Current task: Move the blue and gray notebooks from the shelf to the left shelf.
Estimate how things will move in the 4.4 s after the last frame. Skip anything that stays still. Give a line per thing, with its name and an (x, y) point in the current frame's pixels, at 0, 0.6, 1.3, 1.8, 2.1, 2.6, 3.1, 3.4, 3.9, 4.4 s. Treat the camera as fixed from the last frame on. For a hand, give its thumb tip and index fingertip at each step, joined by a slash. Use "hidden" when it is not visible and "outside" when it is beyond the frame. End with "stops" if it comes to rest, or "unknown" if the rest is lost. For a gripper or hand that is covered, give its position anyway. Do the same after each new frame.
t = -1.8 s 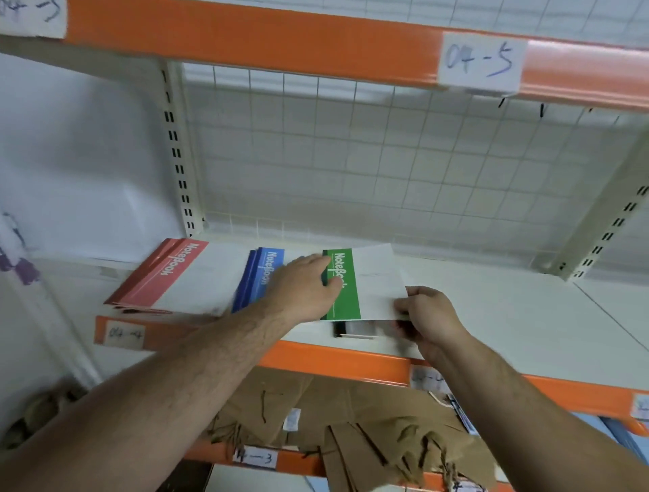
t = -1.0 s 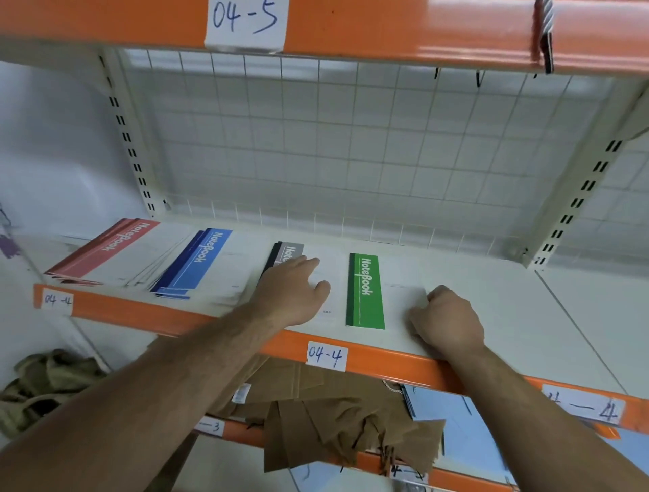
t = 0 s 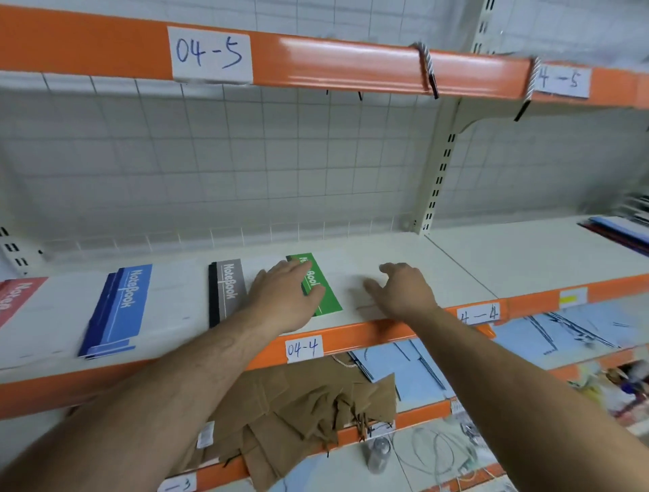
left hand: (320, 281)/(307, 256) (474, 341)/(463, 301) outside outside outside outside outside outside outside outside
right hand: (367, 278)/(383, 266) (504, 360)/(533, 330) outside outside outside outside outside outside outside outside

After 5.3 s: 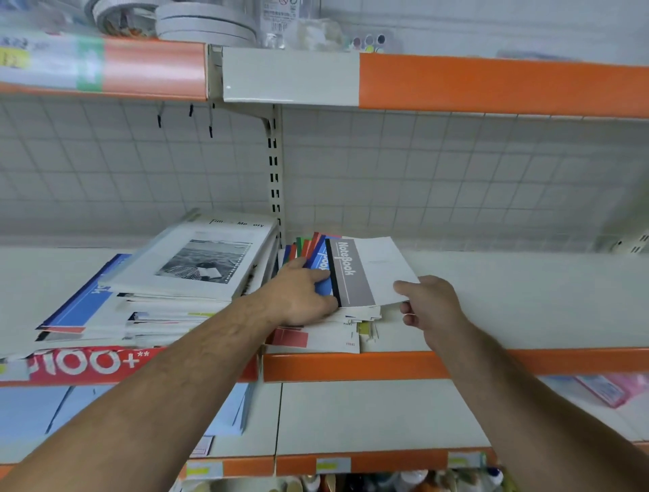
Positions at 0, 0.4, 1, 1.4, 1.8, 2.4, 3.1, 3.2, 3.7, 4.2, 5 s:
gray and white notebook: (372, 271) (372, 276) (378, 276) (400, 282) (401, 291) (373, 301) (32, 389) outside outside outside outside
blue and white notebook: (321, 266) (329, 282) (336, 280) (356, 286) (351, 306) (316, 312) outside outside outside outside outside
left hand: (337, 296)/(331, 269) (340, 305)/(327, 276) (344, 306)/(337, 271) (345, 310)/(325, 276) (342, 296)/(327, 305) (298, 358)/(301, 340) outside outside outside outside outside
right hand: (396, 288)/(397, 286) (391, 296)/(399, 289) (389, 300)/(394, 297) (431, 323)/(429, 316) (435, 332)/(430, 316) (412, 338)/(402, 320) (75, 424)/(57, 423) outside outside outside outside

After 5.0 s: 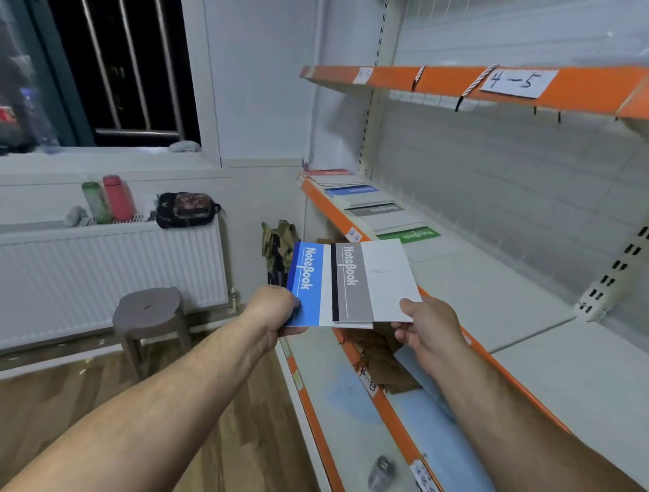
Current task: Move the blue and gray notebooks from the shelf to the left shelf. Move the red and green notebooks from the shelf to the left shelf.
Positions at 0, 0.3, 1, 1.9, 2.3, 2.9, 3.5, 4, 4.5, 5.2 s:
gray and white notebook: (375, 281) (341, 237) (351, 189) (377, 188) (375, 192) (378, 209) (380, 213) (380, 213) (380, 213) hidden
blue and white notebook: (319, 284) (299, 238) (324, 192) (362, 200) (360, 200) (360, 197) (360, 197) (360, 197) (360, 197) hidden
left hand: (295, 304)/(298, 299) (275, 246)/(277, 245) (304, 192)/(305, 194) (343, 186)/(344, 185) (341, 188)/(338, 185) (357, 192)/(368, 188) (356, 196)/(365, 190) (358, 196)/(370, 193) (363, 216)/(385, 212) (352, 325)/(399, 329)
right hand: (401, 303)/(396, 296) (354, 252)/(349, 246) (360, 196)/(357, 195) (376, 194)/(376, 193) (372, 199)/(373, 197) (375, 215)/(375, 218) (374, 215)/(385, 224) (376, 210)/(385, 222) (356, 226)/(387, 233) (330, 344)/(373, 386)

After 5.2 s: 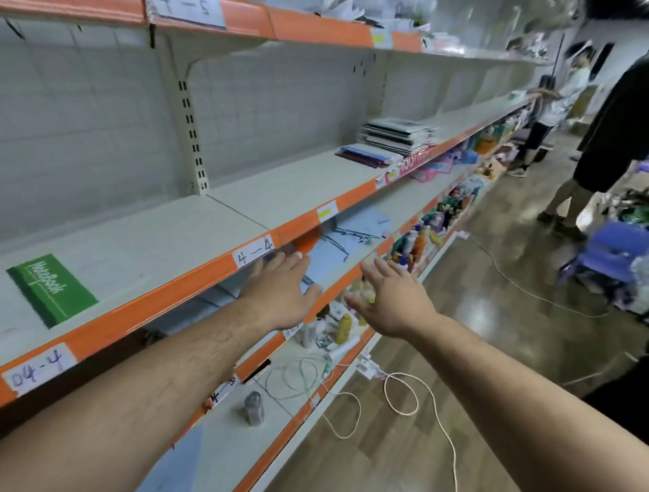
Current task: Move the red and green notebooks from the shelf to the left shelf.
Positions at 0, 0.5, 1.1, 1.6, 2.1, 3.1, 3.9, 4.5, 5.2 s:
left hand: (319, 279)/(308, 249) (432, 232)/(415, 214) (478, 185)/(467, 174) (477, 171)/(465, 163) (477, 146)/(461, 141) (430, 121)/(417, 122) (438, 123)/(430, 125) (434, 123)/(425, 124) (435, 121)/(436, 127)
right hand: (346, 290)/(363, 257) (452, 238)/(462, 216) (489, 191)/(499, 178) (484, 175)/(488, 167) (481, 148)/(478, 141) (432, 123)/(435, 127) (432, 125)/(434, 125) (433, 127)/(431, 127) (439, 124)/(441, 124)

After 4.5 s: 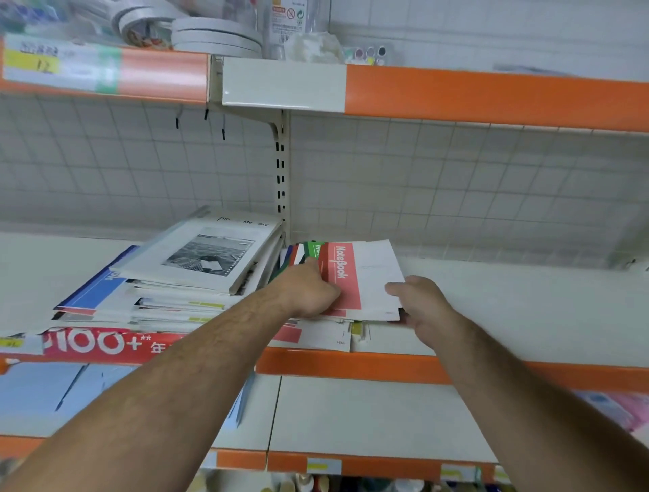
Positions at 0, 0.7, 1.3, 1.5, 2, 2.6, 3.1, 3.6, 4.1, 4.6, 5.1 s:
bunch of red and white notebooks: (360, 277) (370, 280) (344, 274) (339, 276) (342, 293) (323, 319) (176, 390) outside outside outside outside
green and white notebook: (314, 250) hidden hidden hidden hidden (429, 264) (267, 300) (91, 344) outside outside outside
left hand: (334, 284)/(323, 274) (337, 280)/(327, 298) (304, 278)/(313, 280) (297, 280)/(307, 280) (291, 302)/(300, 295) (286, 354)/(289, 339) (126, 462)/(131, 437) outside outside outside outside
right hand: (388, 293)/(386, 290) (399, 295)/(400, 297) (373, 289)/(374, 291) (394, 272)/(382, 293) (400, 323)/(387, 316) (483, 330)/(471, 309) (326, 361)/(312, 349) (109, 411)/(85, 409) outside outside outside

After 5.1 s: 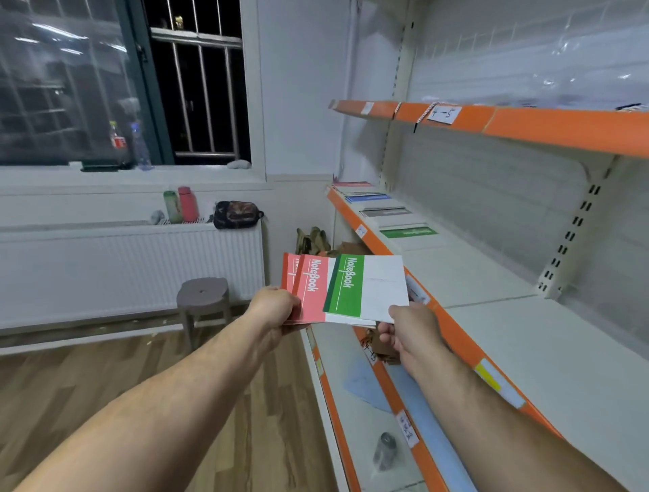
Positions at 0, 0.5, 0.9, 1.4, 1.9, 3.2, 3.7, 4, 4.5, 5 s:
bunch of red and white notebooks: (318, 288) (291, 223) (295, 198) (325, 177) (347, 178) (355, 186) stops
green and white notebook: (366, 287) (324, 225) (322, 198) (347, 178) (366, 177) (362, 183) (378, 189) (392, 202) (404, 230) (406, 231)
left hand: (296, 299)/(300, 297) (274, 228)/(277, 225) (279, 201)/(282, 197) (314, 179)/(318, 177) (336, 176)/(338, 175) (348, 178)/(353, 176) (363, 183)/(367, 183) (378, 194)/(384, 195) (390, 207)/(398, 208) (388, 207)/(395, 206)
right hand: (394, 316)/(384, 307) (336, 237)/(329, 232) (328, 207)/(324, 202) (351, 185)/(347, 182) (366, 183)/(364, 181) (359, 188)/(360, 187) (374, 198)/(375, 195) (387, 212)/(387, 211) (402, 243)/(402, 244) (403, 240)/(411, 244)

